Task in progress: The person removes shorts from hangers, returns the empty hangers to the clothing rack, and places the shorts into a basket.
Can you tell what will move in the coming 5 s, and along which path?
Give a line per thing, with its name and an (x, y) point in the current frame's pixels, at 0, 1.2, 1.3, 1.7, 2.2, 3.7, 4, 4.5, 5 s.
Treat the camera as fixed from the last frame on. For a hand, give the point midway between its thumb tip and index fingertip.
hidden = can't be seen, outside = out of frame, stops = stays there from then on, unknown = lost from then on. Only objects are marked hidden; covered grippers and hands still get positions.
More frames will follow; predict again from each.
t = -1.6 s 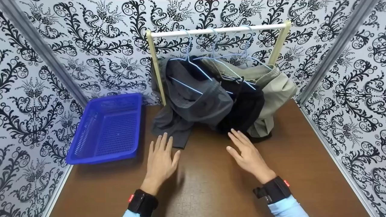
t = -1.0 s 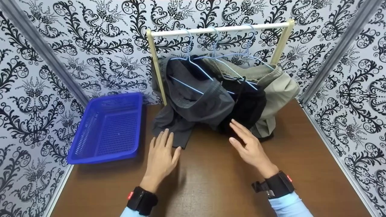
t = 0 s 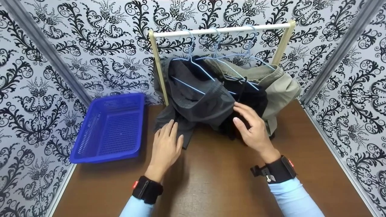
left hand: (180, 130) (183, 118) stops
right hand: (236, 115) (227, 95) (227, 94) (224, 93) (220, 94) (224, 90) (226, 89) (229, 87) (233, 92)

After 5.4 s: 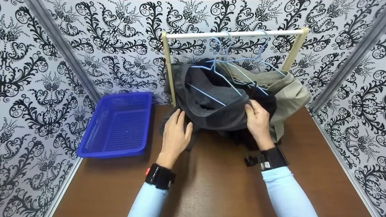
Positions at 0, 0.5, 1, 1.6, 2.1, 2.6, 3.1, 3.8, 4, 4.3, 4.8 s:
dark gray shorts: (211, 107) (212, 112) (215, 119) (214, 127) (212, 134) (209, 138) (207, 143) (207, 145) stops
light blue hanger: (212, 83) (216, 94) (222, 105) (220, 117) (215, 128) (208, 135) (204, 143) (208, 142) (211, 143) (214, 145) (214, 147)
left hand: (188, 118) (187, 121) (186, 124) (185, 128) (185, 133) (184, 133) (184, 133) (183, 136) (186, 136) (189, 136) (191, 137)
right hand: (246, 105) (251, 116) (257, 128) (256, 137) (251, 145) (246, 152) (246, 157) (248, 152) (248, 153) (246, 158) (246, 164)

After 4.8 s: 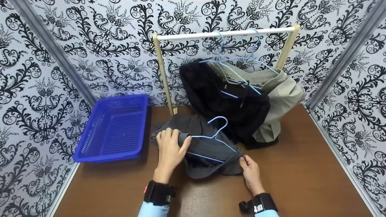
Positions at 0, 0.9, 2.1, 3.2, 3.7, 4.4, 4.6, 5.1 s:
left hand: (187, 138) (183, 137) (179, 130) (174, 128) (168, 126) (164, 124) (161, 122) (160, 125)

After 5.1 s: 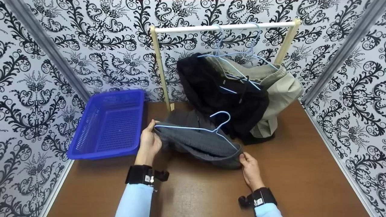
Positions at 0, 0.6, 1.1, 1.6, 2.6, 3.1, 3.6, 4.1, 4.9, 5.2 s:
light blue hanger: (207, 140) (207, 141) (205, 140) (206, 134) (200, 126) (196, 129) (194, 131) (193, 133) (191, 132) (188, 131)
left hand: (158, 121) (155, 125) (157, 128) (154, 124) (156, 115) (180, 120) (191, 122) (191, 128) (188, 126) (185, 125)
right hand: (239, 155) (238, 155) (238, 155) (240, 152) (244, 148) (239, 146) (238, 145) (237, 144) (238, 143) (240, 143)

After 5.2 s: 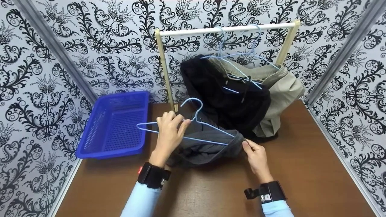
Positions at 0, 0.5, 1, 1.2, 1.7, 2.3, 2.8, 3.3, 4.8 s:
light blue hanger: (192, 130) (189, 128) (188, 127) (188, 127) (189, 128) (193, 132) (197, 135) (201, 132) (215, 97)
left hand: (189, 124) (185, 122) (183, 122) (183, 122) (185, 123) (188, 127) (195, 128) (199, 125) (191, 123)
right hand: (244, 142) (247, 143) (248, 145) (248, 146) (248, 149) (249, 143) (240, 145) (241, 147) (255, 123)

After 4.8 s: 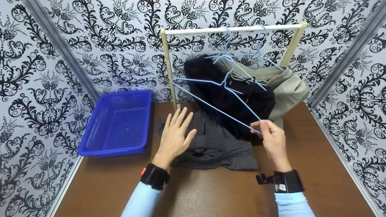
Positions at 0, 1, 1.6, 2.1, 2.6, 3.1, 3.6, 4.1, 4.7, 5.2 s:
light blue hanger: (219, 98) (221, 73) (215, 68) (213, 72) stops
left hand: (195, 123) (194, 125) (193, 126) (192, 128) (196, 132) (207, 142) (214, 148) (215, 152) (213, 149) (213, 147)
right hand: (259, 124) (260, 100) (252, 93) (249, 94) (249, 102) (252, 112) (244, 127) (240, 139) (239, 143) (235, 145)

